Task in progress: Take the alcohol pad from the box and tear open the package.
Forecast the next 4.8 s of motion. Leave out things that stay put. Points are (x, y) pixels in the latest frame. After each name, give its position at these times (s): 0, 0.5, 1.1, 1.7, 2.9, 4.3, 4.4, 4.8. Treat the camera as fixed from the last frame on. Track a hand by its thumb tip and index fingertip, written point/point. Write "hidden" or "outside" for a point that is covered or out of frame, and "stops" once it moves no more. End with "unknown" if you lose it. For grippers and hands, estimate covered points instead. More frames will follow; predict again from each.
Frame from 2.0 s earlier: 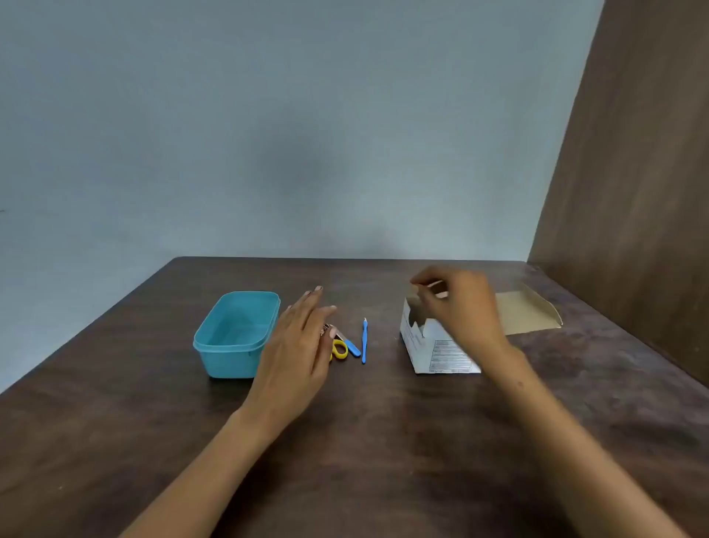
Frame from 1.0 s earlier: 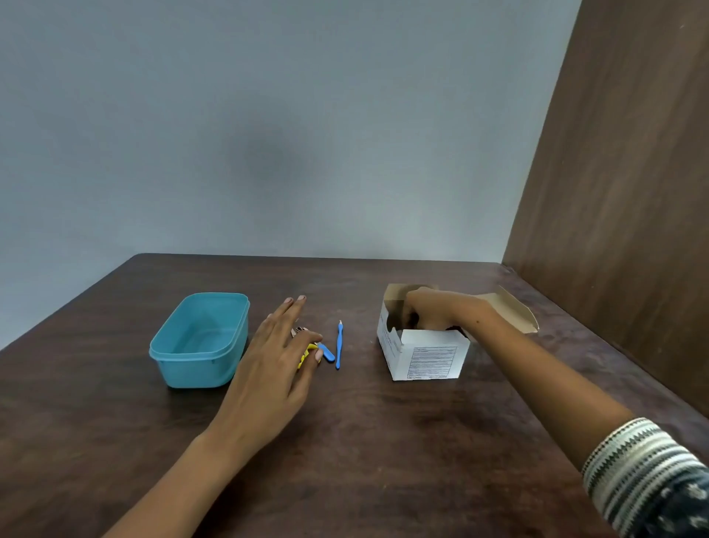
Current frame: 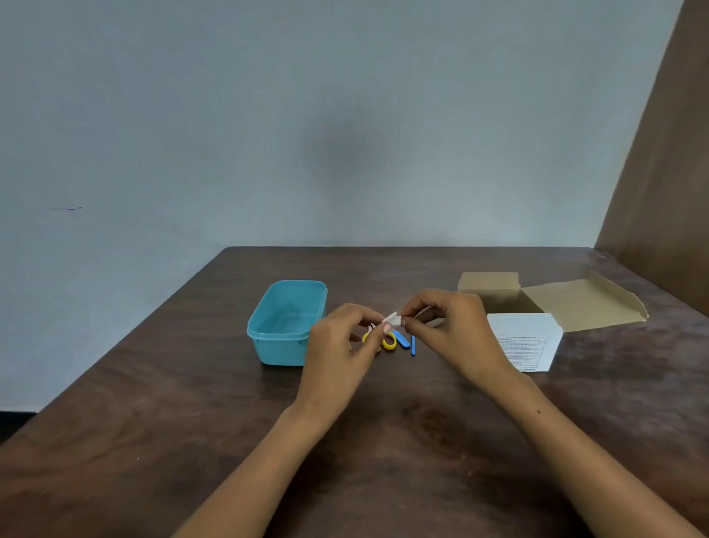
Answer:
small white alcohol pad: (392, 319) (389, 319) (398, 323) (395, 341) (390, 332) (390, 336) (394, 324) (394, 311)
metal tweezers: hidden hidden hidden (347, 321) (381, 348) (399, 332) (395, 318) (395, 316)
left hand: (390, 323)/(387, 318) (380, 319)/(384, 318) (356, 330)/(363, 316) (357, 332)/(353, 336) (383, 342)/(389, 325) (375, 324)/(394, 319) (380, 328)/(400, 319) (396, 347)/(401, 339)
right hand: (407, 320)/(402, 321) (393, 320)/(404, 307) (398, 331)/(399, 322) (398, 342)/(394, 332) (390, 348)/(383, 339) (391, 332)/(392, 332) (395, 321)/(397, 324) (398, 312)/(387, 310)

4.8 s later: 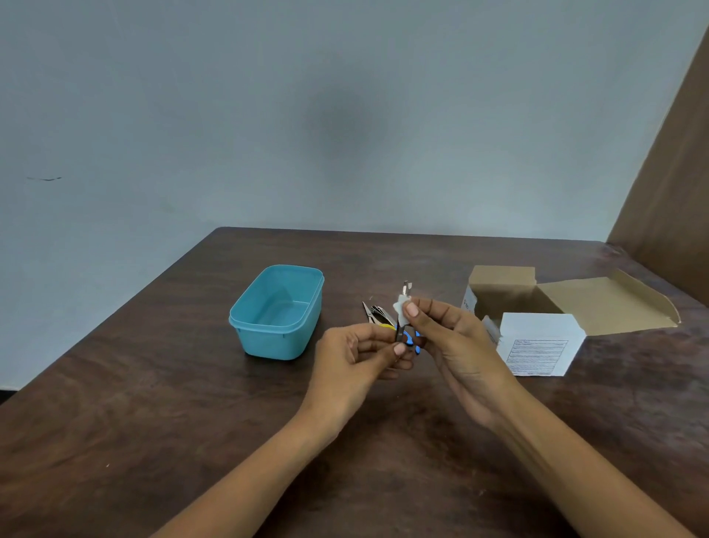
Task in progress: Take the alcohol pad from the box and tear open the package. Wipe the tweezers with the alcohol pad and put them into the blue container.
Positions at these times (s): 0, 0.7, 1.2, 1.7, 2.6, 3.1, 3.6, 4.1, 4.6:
small white alcohol pad: (402, 307) (398, 319) (396, 319) (412, 306) (398, 323) (405, 325) (440, 294) (426, 302) (425, 302)
left hand: (402, 347)/(408, 337) (392, 344)/(404, 337) (391, 342)/(403, 338) (393, 343)/(403, 342) (398, 352)/(400, 339) (407, 359)/(392, 321) (398, 344)/(391, 335) (396, 334)/(398, 328) (392, 326)/(403, 324)
right hand: (408, 309)/(394, 305) (398, 322)/(395, 317) (393, 327)/(398, 320) (405, 315)/(408, 310) (389, 335)/(394, 330) (397, 333)/(400, 328) (432, 296)/(434, 298) (421, 302)/(421, 307) (423, 304)/(420, 304)

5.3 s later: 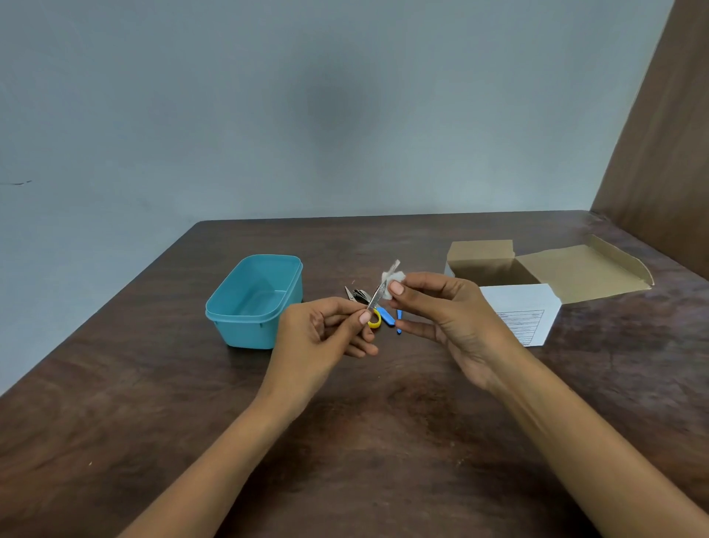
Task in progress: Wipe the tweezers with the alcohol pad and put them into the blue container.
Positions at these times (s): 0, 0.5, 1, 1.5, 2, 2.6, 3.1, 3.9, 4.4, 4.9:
small white alcohol pad: (392, 282) (395, 282) (409, 271) (378, 300) (375, 308) (375, 300) (367, 304) (384, 291) (389, 281) (396, 291)
metal tweezers: (381, 288) (385, 295) (387, 297) (386, 291) (367, 312) (353, 291) (352, 296) stops
left hand: (365, 316)/(377, 313) (368, 321)/(378, 318) (369, 320)/(379, 317) (365, 320)/(379, 310) (372, 314)/(375, 301) (348, 289)/(354, 283) (355, 296)/(359, 290) (336, 283)/(342, 276) stops
right hand: (392, 287)/(386, 282) (386, 290)/(390, 292) (401, 273)/(403, 273) (370, 309)/(374, 311) (359, 327)/(363, 320) (373, 305)/(379, 296) (361, 312)/(365, 306) (389, 287)/(382, 276) (396, 280)/(382, 273) (406, 287)/(392, 287)

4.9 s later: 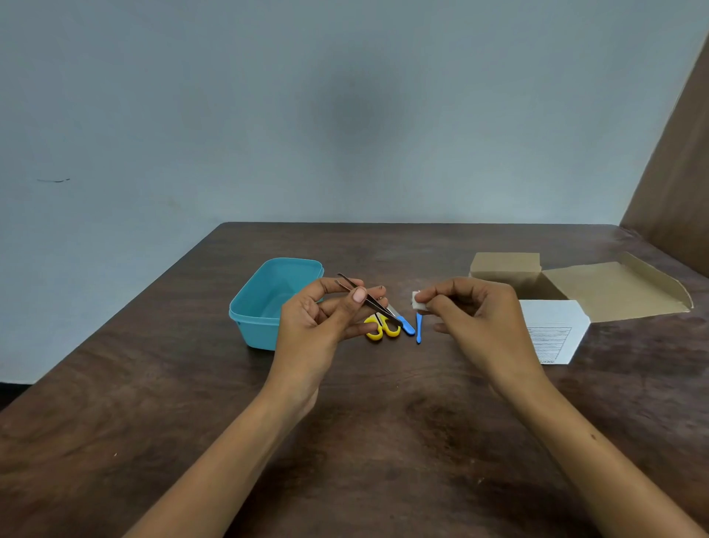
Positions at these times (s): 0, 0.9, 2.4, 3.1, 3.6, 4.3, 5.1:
small white alcohol pad: (419, 300) (407, 309) (388, 327) (382, 318) (382, 325) (387, 336) (389, 349)
left hand: (362, 292)/(364, 284) (366, 293)/(368, 285) (368, 296)/(370, 291) (376, 302)/(378, 298) (374, 300)/(377, 296) (359, 287)/(370, 280) (362, 291)/(376, 285)
right hand: (429, 296)/(415, 296) (417, 313)/(403, 299) (382, 332)/(416, 311) (378, 324)/(413, 303) (379, 328)/(413, 310) (387, 336)/(422, 318) (394, 351)/(396, 331)

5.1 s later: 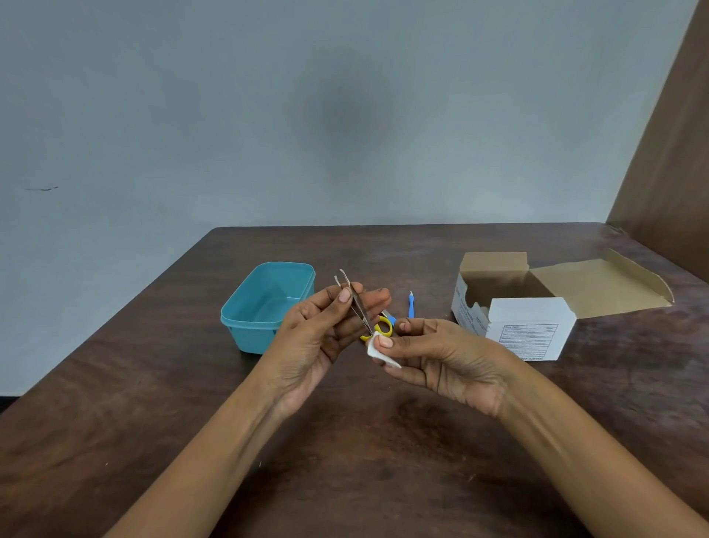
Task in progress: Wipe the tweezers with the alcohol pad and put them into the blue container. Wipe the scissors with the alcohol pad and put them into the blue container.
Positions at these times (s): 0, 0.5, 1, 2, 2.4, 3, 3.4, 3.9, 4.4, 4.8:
small white alcohol pad: (380, 351) (380, 346) (377, 349) (374, 317) (388, 313) (390, 316) (389, 319) (397, 310) stops
metal tweezers: (356, 302) (365, 308) (376, 332) (347, 282) (334, 286) (285, 277) (284, 300) hidden hidden hidden
yellow-handled scissors: (377, 324) (377, 324) (377, 324) (377, 324) (377, 324) (377, 324) (377, 324) (377, 324) (370, 325) (366, 345)
left hand: (352, 294)/(366, 288) (360, 303)/(375, 296) (375, 316)/(394, 315) (338, 271)/(352, 266) (321, 272)/(338, 266) (292, 256)/(286, 259) (292, 285)/(287, 284) (362, 284)/(373, 281) (387, 340)/(371, 330) (378, 348)/(380, 332)
right hand: (385, 352)/(386, 332) (382, 345)/(381, 327) (382, 349)/(373, 324) (388, 328)/(417, 307) (394, 317)/(388, 305) (396, 315)/(385, 313) (397, 316)/(385, 316) (403, 312)/(402, 307) (394, 322)/(397, 307) (398, 313)/(397, 308)

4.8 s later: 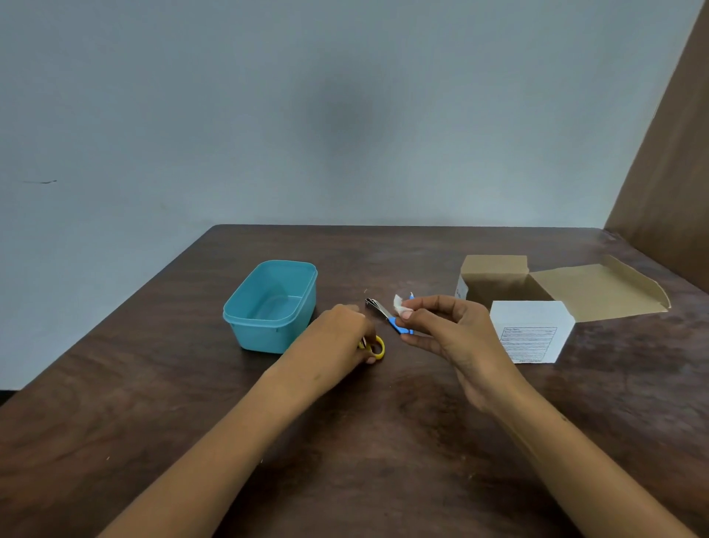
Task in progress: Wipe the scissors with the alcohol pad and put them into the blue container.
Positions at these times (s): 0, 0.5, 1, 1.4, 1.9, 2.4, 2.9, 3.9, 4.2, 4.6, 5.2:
small white alcohol pad: (401, 305) (409, 296) (413, 288) (407, 294) (445, 274) (401, 301) (411, 291) (393, 300) (393, 303) (407, 290) (422, 284)
yellow-handled scissors: (371, 344) (392, 336) (397, 308) (398, 312) (397, 304) (389, 306) (390, 307) (390, 290) (389, 290) (394, 298) (394, 299)
left hand: (379, 348)/(381, 332) (381, 337)/(392, 323) (386, 309)/(398, 305) (391, 310)/(393, 309) (383, 312)/(388, 298) (389, 319)/(383, 295) (390, 323)/(383, 302) (379, 305)/(379, 285) (379, 305)/(378, 286) (384, 308)/(385, 289) (384, 310)/(383, 289)
right hand: (400, 313)/(399, 308) (412, 305)/(411, 303) (406, 299)/(415, 291) (410, 298)/(410, 296) (446, 276)/(450, 266) (412, 307)/(400, 296) (422, 298)/(411, 285) (405, 306)/(394, 289) (401, 307)/(394, 293) (413, 299)/(407, 285) (432, 292)/(426, 279)

